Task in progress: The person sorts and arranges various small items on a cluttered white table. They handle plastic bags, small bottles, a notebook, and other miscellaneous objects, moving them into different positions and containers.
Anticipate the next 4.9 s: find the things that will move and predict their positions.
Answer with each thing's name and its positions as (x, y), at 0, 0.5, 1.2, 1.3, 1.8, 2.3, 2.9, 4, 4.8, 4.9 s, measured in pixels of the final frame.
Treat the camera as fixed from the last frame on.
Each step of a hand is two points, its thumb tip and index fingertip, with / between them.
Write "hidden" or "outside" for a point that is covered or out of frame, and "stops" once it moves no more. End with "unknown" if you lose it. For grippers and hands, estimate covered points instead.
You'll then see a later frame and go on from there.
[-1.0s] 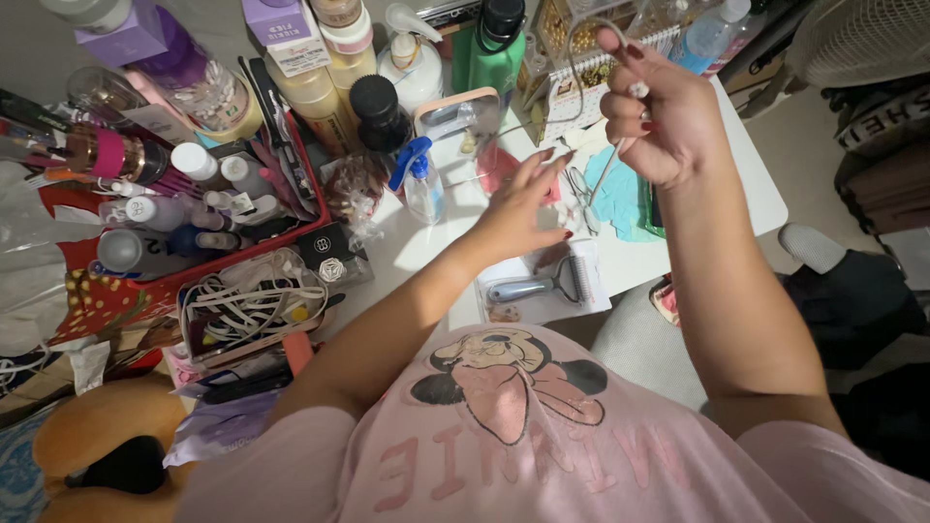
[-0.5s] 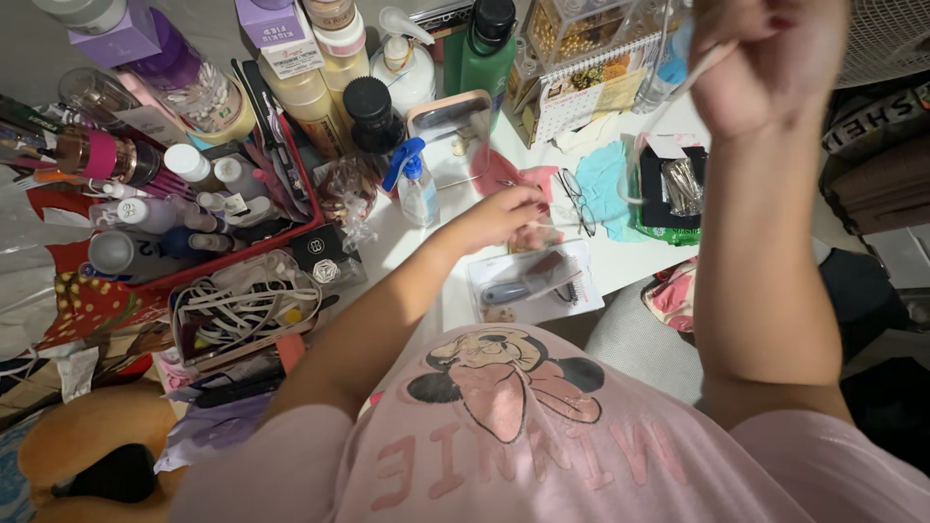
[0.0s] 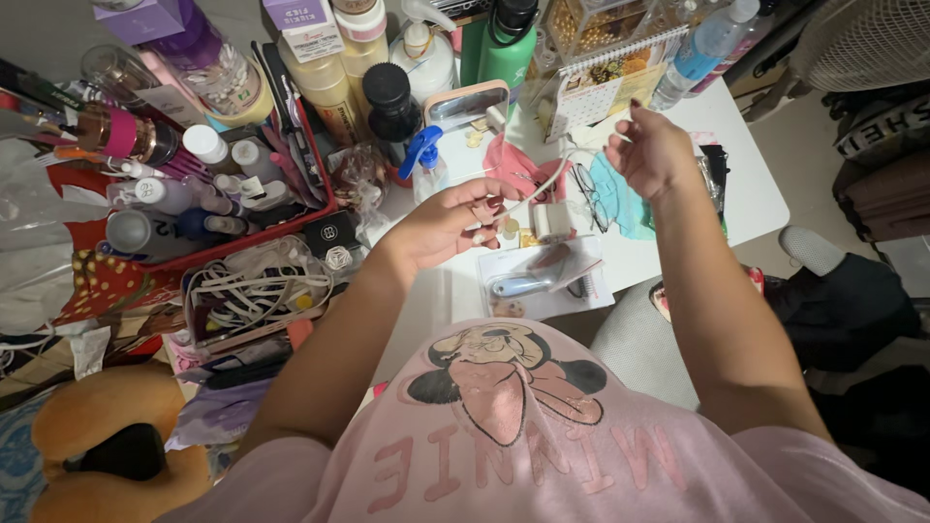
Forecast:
white charger with cable: (549, 183) (501, 207) (498, 227) (488, 206) (389, 126) (491, 146) (419, 131) (434, 234) (371, 287) (368, 285)
left hand: (495, 210)/(515, 198) (487, 216)/(510, 191) (473, 230)/(491, 223) (474, 224)/(505, 256) (397, 152)/(408, 107) (448, 187)/(492, 204) (297, 67)/outside (392, 260)/(376, 281) (340, 297)/(340, 329) (342, 309)/(342, 331)
right hand: (636, 106)/(630, 109) (511, 191)/(499, 181) (547, 229)/(518, 225) (543, 165)/(520, 161) (508, 253)/(488, 251) (541, 82)/(521, 81) (493, 188)/(479, 171) (462, 203)/(443, 203) (364, 289)/(309, 244) (350, 265)/(309, 228)

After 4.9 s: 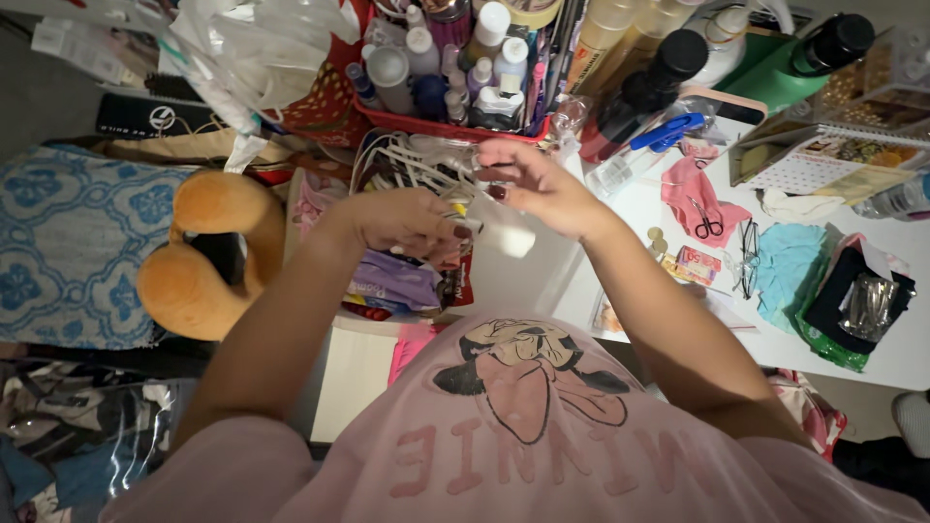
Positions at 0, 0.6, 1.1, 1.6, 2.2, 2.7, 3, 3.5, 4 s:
white charger with cable: (488, 222) (422, 156) (410, 162) (457, 158) stops
small clear plastic zip bag: (718, 308) (718, 308) (718, 308) (718, 308) (718, 308) (718, 308) (731, 310) (715, 123) (604, 96)
left hand: (462, 231)/(449, 250) (408, 144)/(407, 151) (385, 187)/(395, 141) (405, 153)/(407, 103) (398, 152)/(390, 115) (408, 141)/(365, 110) (376, 119)/(354, 88) (410, 146)/(388, 101) (482, 166)/(472, 115)
right hand: (498, 197)/(478, 142) (427, 181)/(424, 148) (416, 194)/(417, 142) (571, 234)/(580, 202) (635, 279)/(641, 249) (674, 345)/(701, 273) (708, 315)/(712, 309) (712, 142)/(732, 67) (597, 80)/(633, 8)

